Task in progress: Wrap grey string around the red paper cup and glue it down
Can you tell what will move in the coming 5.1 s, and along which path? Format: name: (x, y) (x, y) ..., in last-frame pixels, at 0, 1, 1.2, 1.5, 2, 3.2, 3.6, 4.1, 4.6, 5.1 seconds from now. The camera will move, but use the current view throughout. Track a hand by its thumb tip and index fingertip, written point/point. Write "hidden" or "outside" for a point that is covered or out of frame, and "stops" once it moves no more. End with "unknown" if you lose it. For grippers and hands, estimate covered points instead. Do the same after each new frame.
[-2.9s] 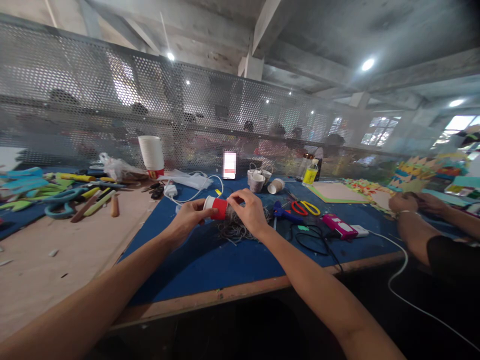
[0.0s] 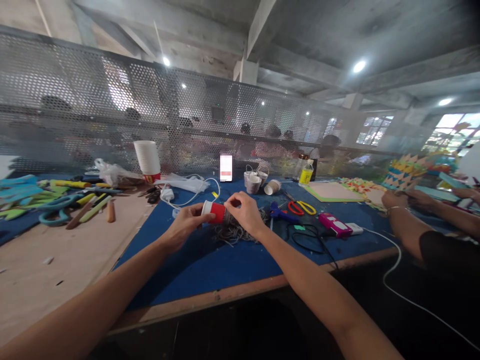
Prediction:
red paper cup: (216, 212) (214, 206) (214, 207) (212, 207) (208, 205) (204, 201) stops
blue hot glue gun: (277, 212) (277, 212) (277, 212) (277, 212) (277, 212) (278, 212) (280, 201) (251, 182) (236, 205) (236, 205)
left hand: (215, 216)/(216, 215) (214, 211)/(214, 206) (214, 210)/(213, 206) (213, 206)/(215, 205) (206, 202)/(208, 202) stops
right hand: (226, 203)/(228, 207) (236, 189)/(228, 197) (228, 196)/(226, 200) (225, 200)/(225, 201) (226, 204)/(225, 199) (282, 218)/(284, 212) (285, 207)/(283, 200) (242, 191)/(243, 192) (229, 211)/(235, 212) (229, 211)/(236, 211)

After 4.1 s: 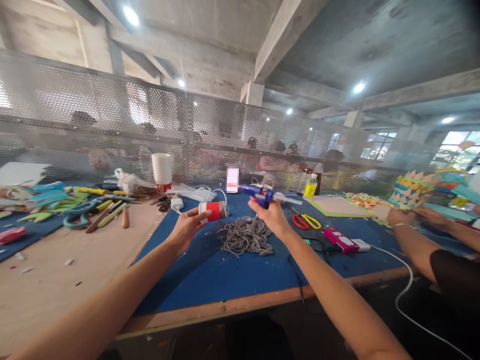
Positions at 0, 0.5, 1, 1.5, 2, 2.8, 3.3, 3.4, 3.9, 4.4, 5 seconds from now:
blue hot glue gun: (259, 194) (243, 216) (243, 216) (243, 216) (244, 216) (243, 217) (242, 218) (242, 218) (242, 218) (243, 217) (247, 214)
right hand: (250, 202)/(250, 203) (236, 222)/(242, 222) (237, 221)/(243, 222) (237, 222)/(243, 222) (237, 222)/(243, 222) (237, 223)/(243, 223) (237, 225)/(243, 224) (237, 225)/(243, 225) (237, 225)/(244, 225) (237, 224)/(244, 223) (240, 218)/(246, 220)

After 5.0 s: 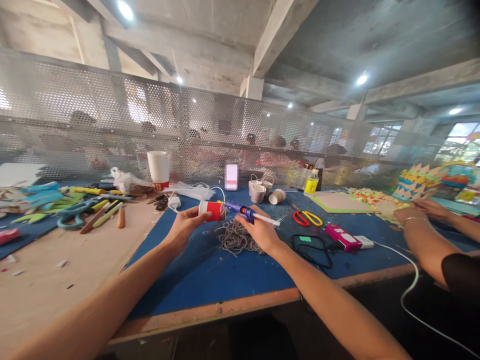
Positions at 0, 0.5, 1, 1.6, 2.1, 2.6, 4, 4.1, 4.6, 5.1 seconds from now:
red paper cup: (213, 211) (211, 210) (211, 212) (213, 212) (214, 212) (219, 216) stops
blue hot glue gun: (245, 212) (254, 200) (284, 216) (279, 220) stops
left hand: (212, 213)/(214, 210) (210, 211)/(211, 209) (211, 213)/(211, 211) (213, 215)/(214, 211) (214, 213)/(216, 210) (219, 218)/(220, 216) stops
right hand: (238, 217)/(244, 219) (252, 209)/(254, 200) (291, 224)/(290, 215) (288, 224)/(285, 215) (227, 216)/(229, 213) (234, 209)/(234, 211) stops

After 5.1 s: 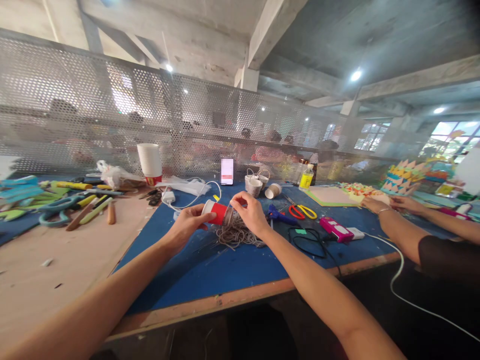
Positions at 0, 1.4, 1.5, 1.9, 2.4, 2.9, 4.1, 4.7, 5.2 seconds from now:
red paper cup: (217, 213) (219, 213) (219, 213) (219, 214) (219, 214) (221, 215) (214, 210) (213, 208) (209, 205)
left hand: (217, 215)/(219, 212) (218, 216)/(220, 214) (218, 216)/(220, 214) (218, 216)/(220, 213) (220, 217)/(222, 212) (221, 219)/(223, 214) (209, 204)/(214, 204) (211, 207)/(215, 208) (208, 205)/(212, 206)
right hand: (232, 201)/(233, 204) (232, 204)/(233, 206) (232, 203)/(233, 207) (233, 204)/(233, 207) (232, 205)/(232, 208) (231, 208)/(233, 210) (224, 218)/(226, 201) (230, 210)/(231, 201) (238, 212)/(230, 213)

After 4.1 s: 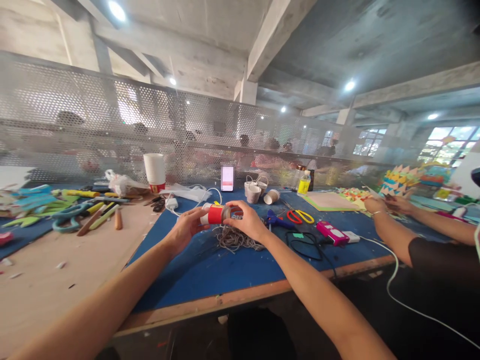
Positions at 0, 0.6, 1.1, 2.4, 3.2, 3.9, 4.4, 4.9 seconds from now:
red paper cup: (215, 215) (214, 213) (210, 210) stops
blue hot glue gun: (275, 220) (275, 220) (275, 220) (271, 191) (238, 203) (235, 212) stops
right hand: (224, 222)/(226, 206) (230, 215)/(231, 206) (237, 217)/(230, 217) (267, 198)/(267, 195) (230, 208)/(232, 209) (230, 218)/(234, 217) stops

